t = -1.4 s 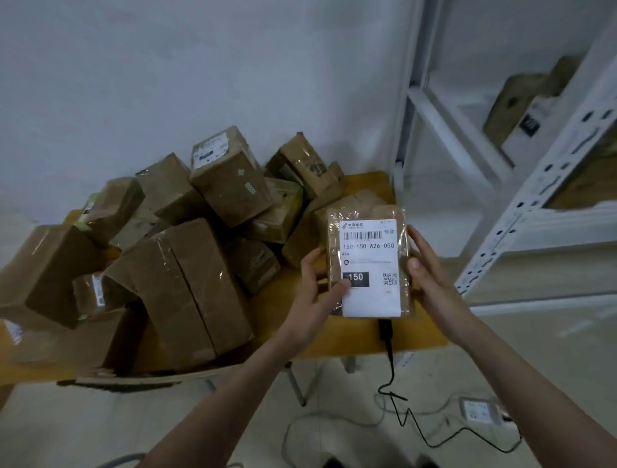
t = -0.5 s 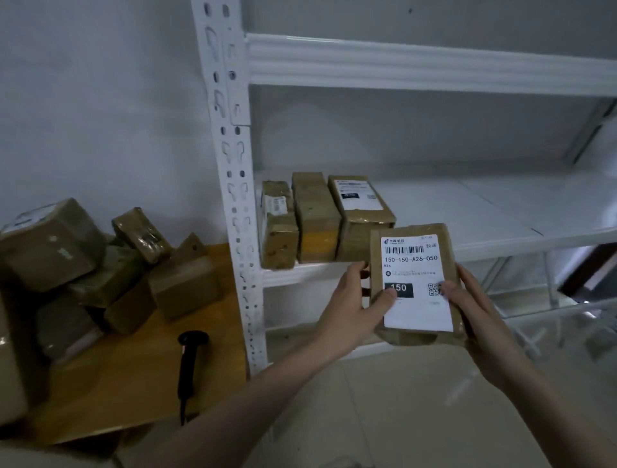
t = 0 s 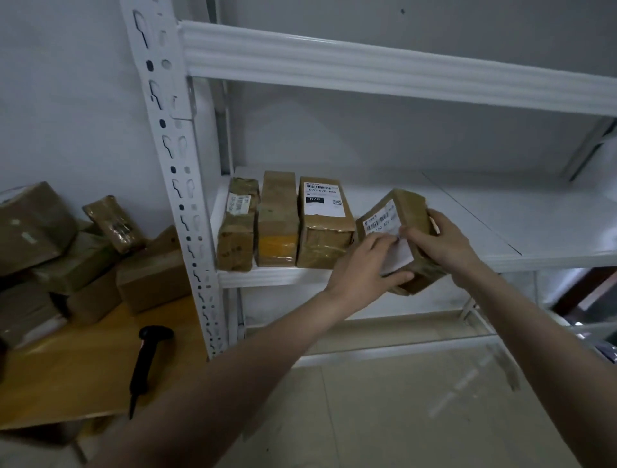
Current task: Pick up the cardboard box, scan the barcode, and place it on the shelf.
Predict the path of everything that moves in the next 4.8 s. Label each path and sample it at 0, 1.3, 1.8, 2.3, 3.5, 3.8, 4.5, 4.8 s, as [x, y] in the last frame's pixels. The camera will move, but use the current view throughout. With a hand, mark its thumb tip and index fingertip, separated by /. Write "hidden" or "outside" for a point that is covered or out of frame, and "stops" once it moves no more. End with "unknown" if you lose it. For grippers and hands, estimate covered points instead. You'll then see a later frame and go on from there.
small taped cardboard box labeled 150: [400, 241] [367, 221] hidden hidden hidden hidden hidden hidden
cardboard box labeled 220, marked 3-2-4: [27, 230] [27, 230] [27, 230] [27, 230] [24, 224] [26, 221] [64, 309] [83, 365]
left hand: [410, 269]/[394, 235] [260, 275]/[259, 264] [103, 299]/[109, 284] outside outside outside [13, 320]/outside [35, 380]/[22, 348]
right hand: [402, 224]/[421, 206] [277, 252]/[278, 233] [82, 297]/[86, 274] outside [8, 199]/[30, 208] [22, 205]/[35, 195] [62, 314]/[87, 289] [80, 375]/[106, 343]

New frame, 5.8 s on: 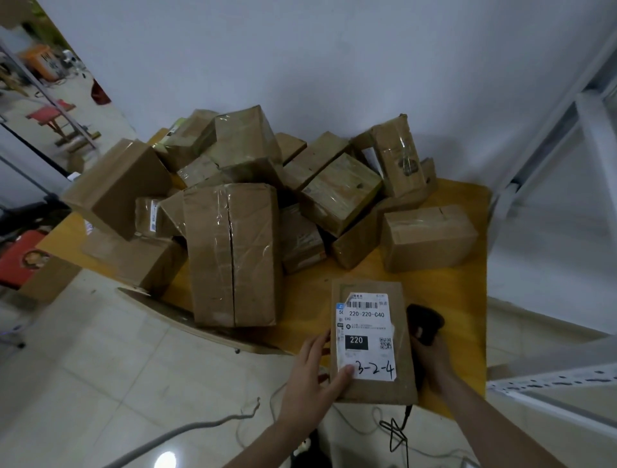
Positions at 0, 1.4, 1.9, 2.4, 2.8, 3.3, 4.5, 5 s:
cardboard box labeled 220, marked 3-2-4: [372, 341] [370, 340] [373, 341] [366, 340] [424, 390] outside hidden hidden
black handheld barcode scanner: [422, 338] [449, 338] [434, 342] stops
left hand: [355, 363]/[331, 326] [354, 364]/[331, 327] [357, 363]/[330, 322] [360, 363]/[334, 321] [405, 431]/[371, 359] unknown
right hand: [404, 331]/[404, 334] [430, 341]/[431, 347] [425, 321]/[442, 338] [401, 343]/[405, 329] [464, 428]/[493, 383] unknown

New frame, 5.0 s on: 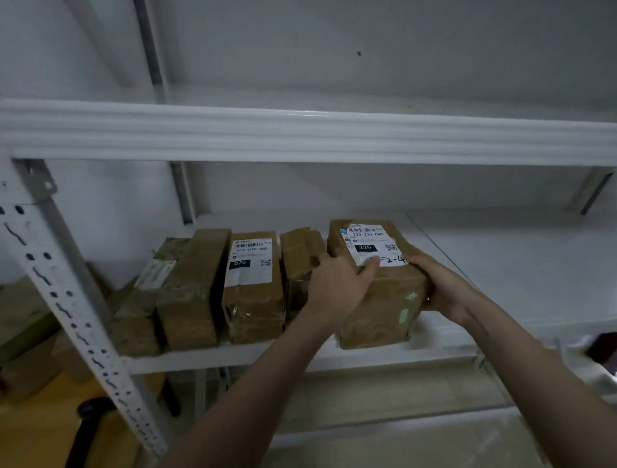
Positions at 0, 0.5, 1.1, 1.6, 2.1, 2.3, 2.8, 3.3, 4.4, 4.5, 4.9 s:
cardboard box labeled 220, marked 3-2-4: [376, 280] [372, 270] [361, 282] hidden hidden hidden hidden hidden hidden hidden hidden
left hand: [373, 254]/[349, 260] [349, 253]/[332, 256] [168, 391]/[152, 375] outside outside outside outside outside outside outside outside
right hand: [401, 255]/[392, 247] [392, 241]/[383, 245] [230, 352]/[224, 315] outside outside outside outside outside outside outside outside

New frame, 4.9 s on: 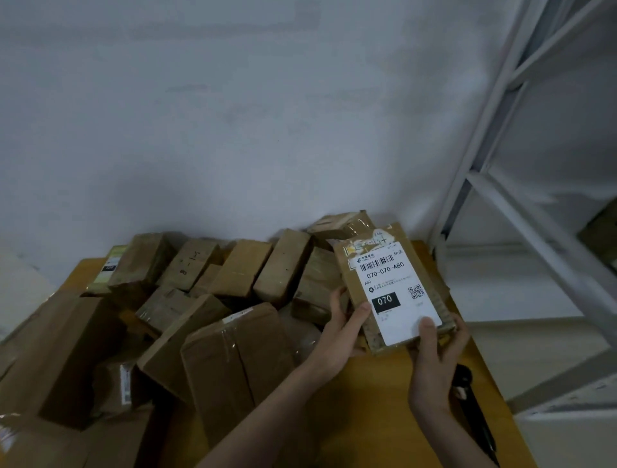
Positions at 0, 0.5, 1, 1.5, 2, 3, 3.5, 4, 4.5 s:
flat cardboard box labeled 070: [393, 289] [407, 314] [401, 345] [401, 346] [413, 344] [396, 350] [402, 397] outside hidden
black handheld barcode scanner: [471, 405] [471, 405] [465, 401] [484, 382] [472, 390] [450, 383] stops
left hand: [367, 302]/[351, 282] [389, 332]/[364, 307] [387, 361]/[366, 333] [390, 361]/[365, 330] [417, 364]/[382, 329] [385, 370]/[354, 338] [391, 426]/[352, 375] outside unknown
right hand: [419, 318]/[443, 307] [442, 350]/[450, 339] [452, 394]/[458, 399] [474, 377]/[475, 383] [453, 383]/[457, 385] [437, 375]/[443, 376] [429, 404]/[421, 356] outside unknown

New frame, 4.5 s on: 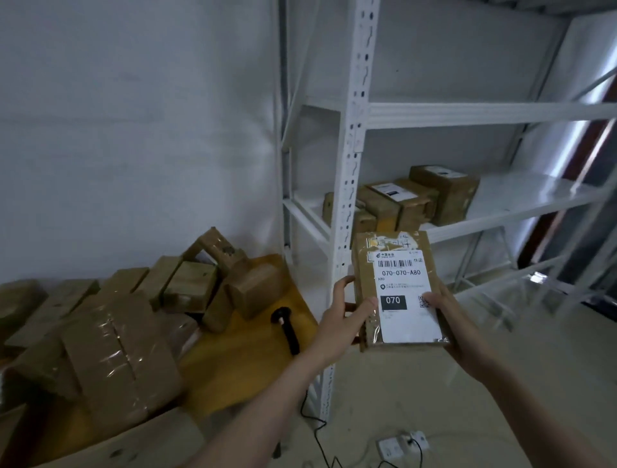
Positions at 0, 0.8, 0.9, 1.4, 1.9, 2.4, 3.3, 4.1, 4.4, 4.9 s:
flat cardboard box labeled 070: [400, 290] [577, 241] [577, 238] [537, 207] [512, 199] [495, 186] [480, 173] hidden hidden hidden
large cardboard box marked 4-2-3: [123, 365] [123, 365] [123, 365] [123, 365] [123, 365] [123, 365] [123, 365] [123, 365] [123, 365] [140, 358]
left hand: [374, 297]/[360, 276] [549, 234]/[533, 232] [552, 229]/[535, 229] [518, 200]/[507, 204] [499, 204]/[492, 205] [499, 196]/[486, 200] [462, 204]/[455, 214] [272, 313]/[263, 334] [199, 333]/[189, 357] [85, 322]/[81, 334]
right hand: [420, 295]/[413, 271] [608, 239]/[585, 233] [601, 234]/[584, 230] [554, 201]/[544, 201] [517, 186]/[517, 190] [485, 180]/[490, 176] [476, 168]/[470, 159] [300, 293]/[293, 292] [248, 310]/[240, 305] [126, 313]/[137, 292]

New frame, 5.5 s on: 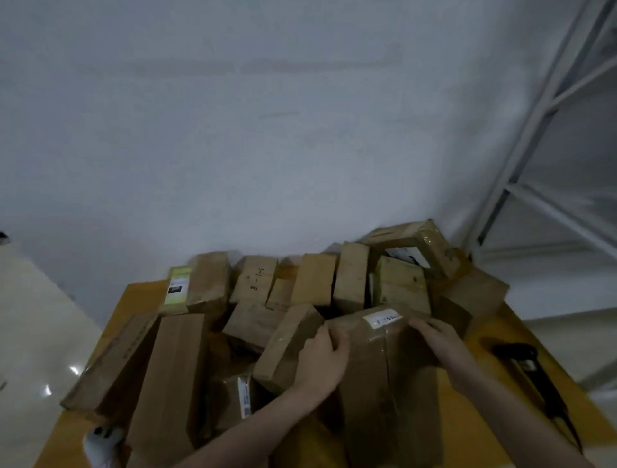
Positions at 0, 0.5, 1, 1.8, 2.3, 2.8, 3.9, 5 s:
large cardboard box marked 4-2-3: [388, 386] [442, 399] [429, 463] outside outside outside [412, 367] [436, 371]
black handheld barcode scanner: [533, 376] [533, 376] [533, 376] [533, 376] hidden hidden [532, 377] [558, 354]
left hand: [345, 327]/[342, 330] [413, 393]/[390, 342] outside/[377, 426] [452, 436]/[448, 369] outside outside/[453, 432] [432, 380]/[395, 357] [443, 387]/[412, 359]
right hand: [408, 316]/[407, 320] [484, 413]/[496, 391] outside/[496, 462] outside/[551, 450] unknown

